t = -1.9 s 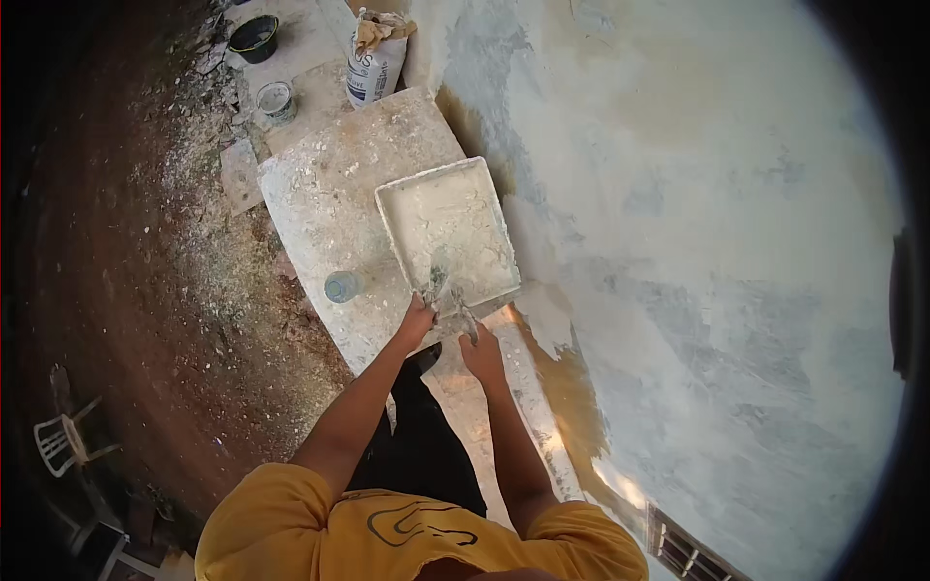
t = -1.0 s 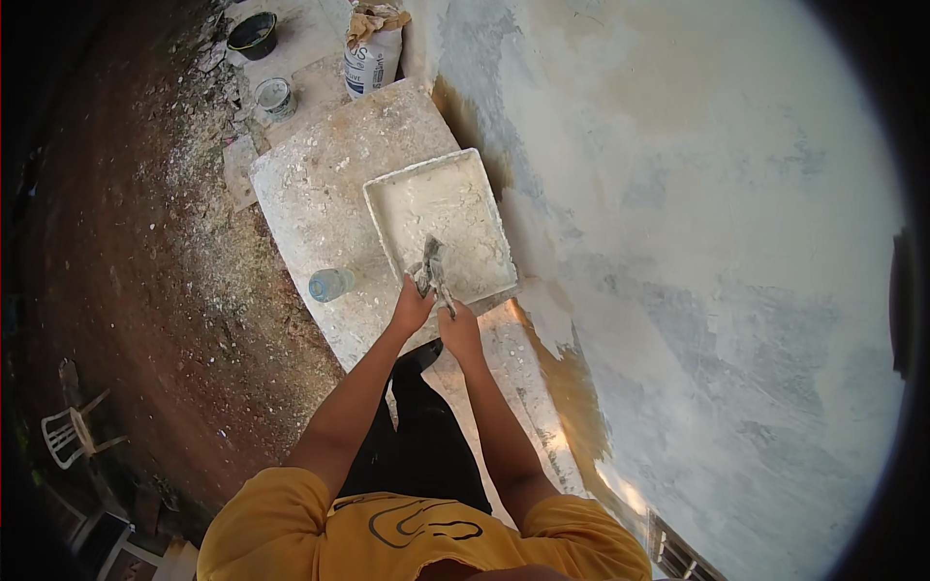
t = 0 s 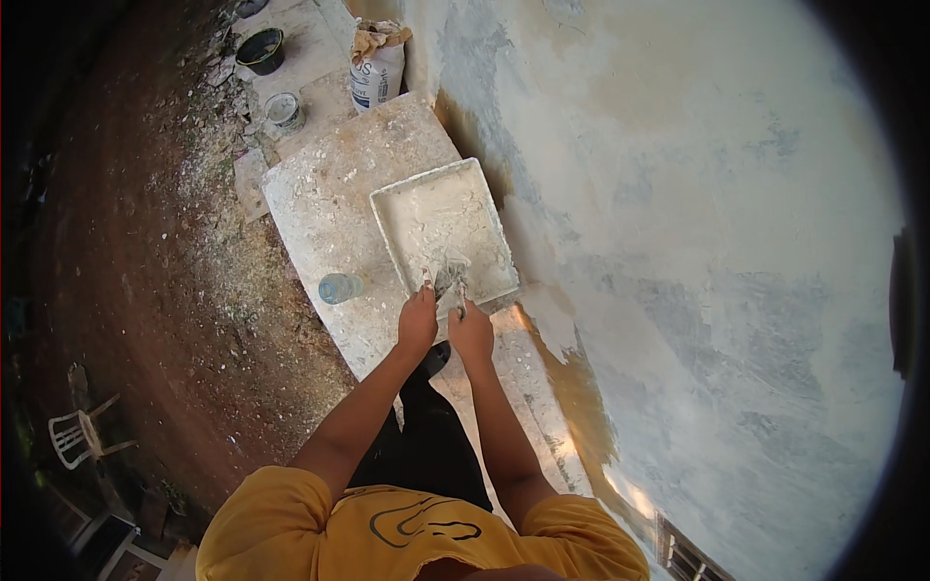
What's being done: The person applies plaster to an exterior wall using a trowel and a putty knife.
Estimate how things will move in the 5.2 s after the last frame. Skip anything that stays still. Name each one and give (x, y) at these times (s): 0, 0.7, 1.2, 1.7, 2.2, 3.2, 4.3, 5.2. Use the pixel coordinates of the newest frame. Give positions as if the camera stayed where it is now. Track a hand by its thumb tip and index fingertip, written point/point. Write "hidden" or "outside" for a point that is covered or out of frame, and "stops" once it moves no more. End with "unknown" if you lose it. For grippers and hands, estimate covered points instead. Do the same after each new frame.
wide putty knife: (432, 276) (407, 294) (412, 294) (401, 297) (413, 287) (278, 347) (243, 166) (376, 33)
narrow plaster-caked putty knife: (459, 288) (464, 301) (453, 300) (459, 298) (447, 295) (450, 305) stops
left hand: (432, 306)/(429, 285) (414, 328)/(402, 315) (421, 332)/(404, 308) (420, 336)/(402, 312) (422, 329)/(412, 309) (259, 366)/(273, 343) (244, 165)/(255, 163) (343, 49)/(343, 50)
right hand: (457, 311)/(462, 305) (457, 326)/(472, 312) (451, 329)/(466, 311) (442, 325)/(462, 303) (430, 323)/(454, 311) (259, 366)/(269, 357) (234, 179)/(237, 176) (380, 35)/(385, 39)

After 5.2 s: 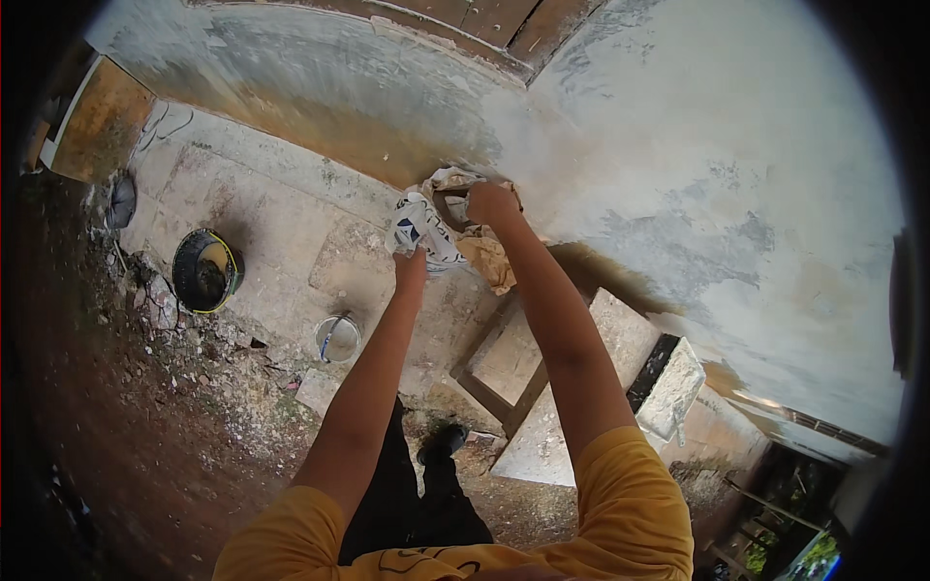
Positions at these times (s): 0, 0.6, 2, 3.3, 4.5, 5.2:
wide putty knife: (456, 199) hidden (633, 336) (661, 410) (680, 438) (682, 458)
left hand: (417, 246)/(408, 242) (433, 251)/(428, 242) (465, 367)/(453, 351) (515, 464)/(512, 445) (582, 507)/(577, 491) (618, 513)/(616, 500)
right hand: (475, 206)/(478, 203) (462, 218)/(466, 215) (644, 352)/(635, 340) (655, 418)/(649, 416) (673, 452)/(675, 445) (675, 470)/(677, 463)

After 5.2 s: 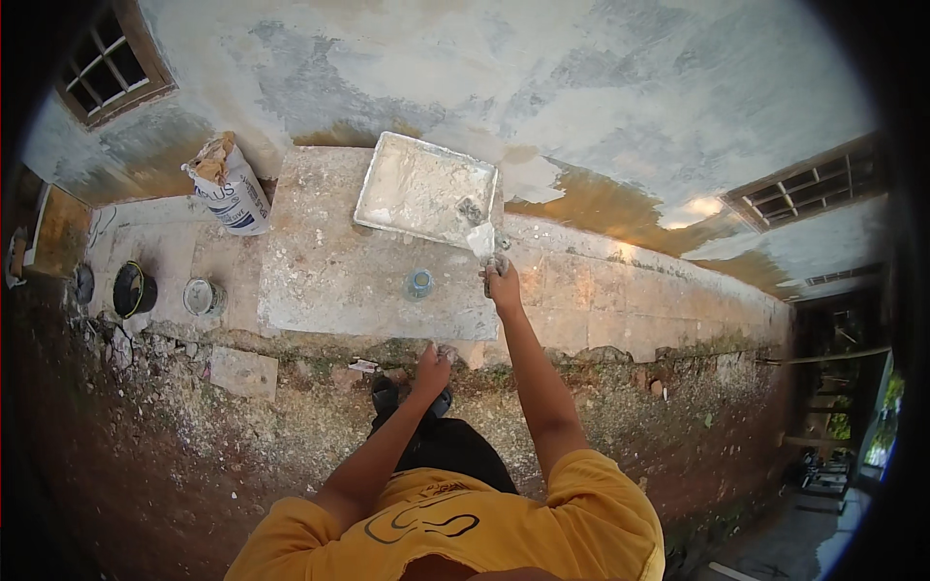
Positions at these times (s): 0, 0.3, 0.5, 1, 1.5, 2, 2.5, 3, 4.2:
wide putty knife: (484, 248) (482, 267) (484, 240) (490, 224) (448, 230) (430, 207) (389, 191) (423, 204) (386, 207)
left hand: (445, 356)/(438, 342) (477, 300)/(472, 291) (486, 272)/(482, 269) (516, 237)/(506, 230) (472, 233)/(465, 229) (460, 211)/(454, 215) (450, 244)/(432, 248) (450, 246)/(438, 244) (449, 247)/(439, 245)
right hand: (489, 268)/(486, 259) (492, 286)/(486, 280) (498, 258)/(490, 252) (517, 225)/(508, 226) (488, 228)/(486, 211) (444, 206)/(439, 210) (405, 193)/(400, 194) (445, 212)/(433, 206) (403, 213)/(397, 211)

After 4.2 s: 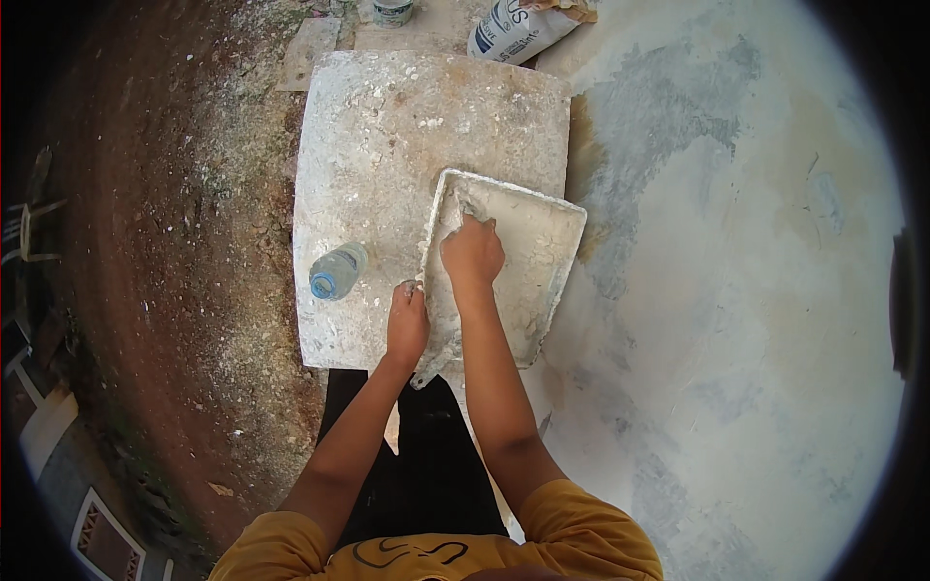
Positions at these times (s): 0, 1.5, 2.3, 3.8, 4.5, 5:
wide putty knife: (472, 212) (472, 220) (523, 223) (480, 253) (467, 222) (499, 230)
right hand: (462, 236)/(467, 227) (461, 241)/(471, 229) (508, 229)/(514, 229) (470, 271)/(483, 266) (457, 236)/(467, 230) (484, 239)/(491, 234)

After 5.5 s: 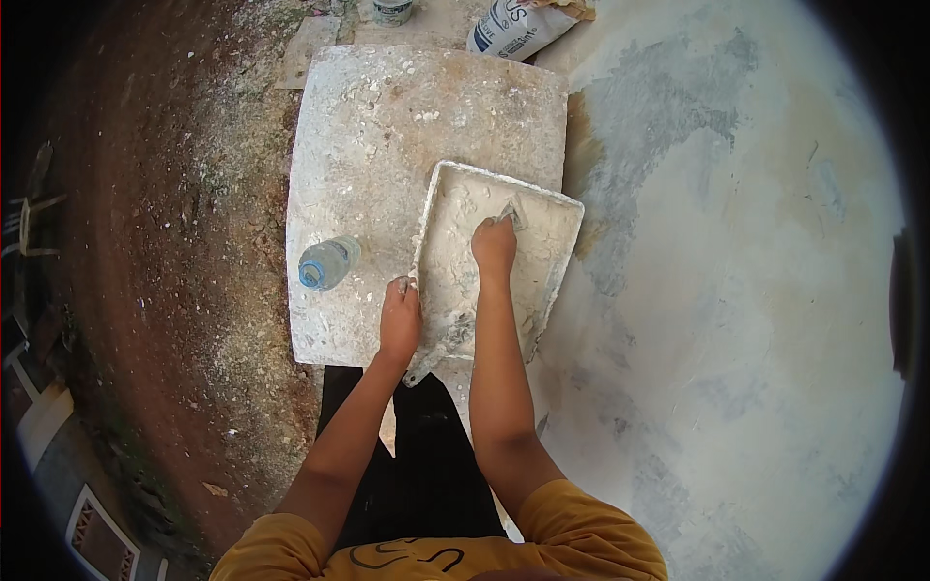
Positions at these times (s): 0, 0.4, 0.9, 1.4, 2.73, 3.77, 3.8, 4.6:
wide putty knife: (507, 216) (483, 208) (467, 255) (465, 214) (509, 221) (498, 222) (495, 218) (480, 208)
right hand: (491, 221)/(499, 223) (471, 213)/(479, 215) (459, 270)/(469, 263) (457, 221)/(470, 220) (492, 248)/(503, 237) (504, 242)/(517, 229) (499, 241)/(512, 228) (475, 213)/(485, 221)

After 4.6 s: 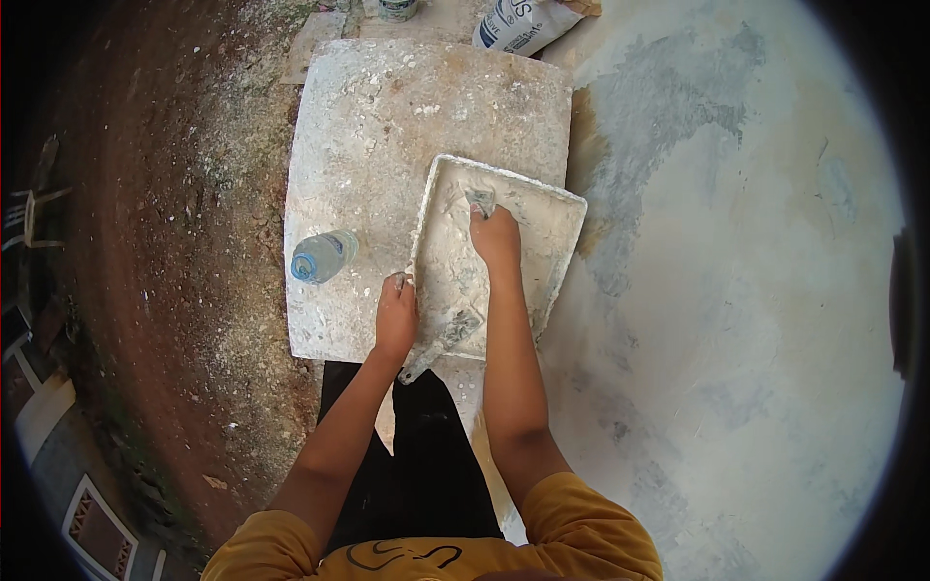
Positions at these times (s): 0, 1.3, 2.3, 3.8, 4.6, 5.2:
wide putty knife: (481, 203) (466, 207) (484, 210) (447, 230) (435, 228) (440, 226)
narrow plaster-caked putty knife: (443, 341) (443, 341) (443, 341) (443, 341) (502, 306) (471, 221)
left hand: (409, 294)/(411, 281) (420, 298)/(416, 284) (416, 298)/(418, 284) (443, 258)/(452, 251) (430, 257)/(432, 258) (440, 248)/(440, 255)
right hand: (476, 208)/(486, 217) (462, 230)/(468, 229) (492, 236)/(500, 218) (464, 349)/(479, 341) (495, 343)/(507, 324) (485, 240)/(483, 230)

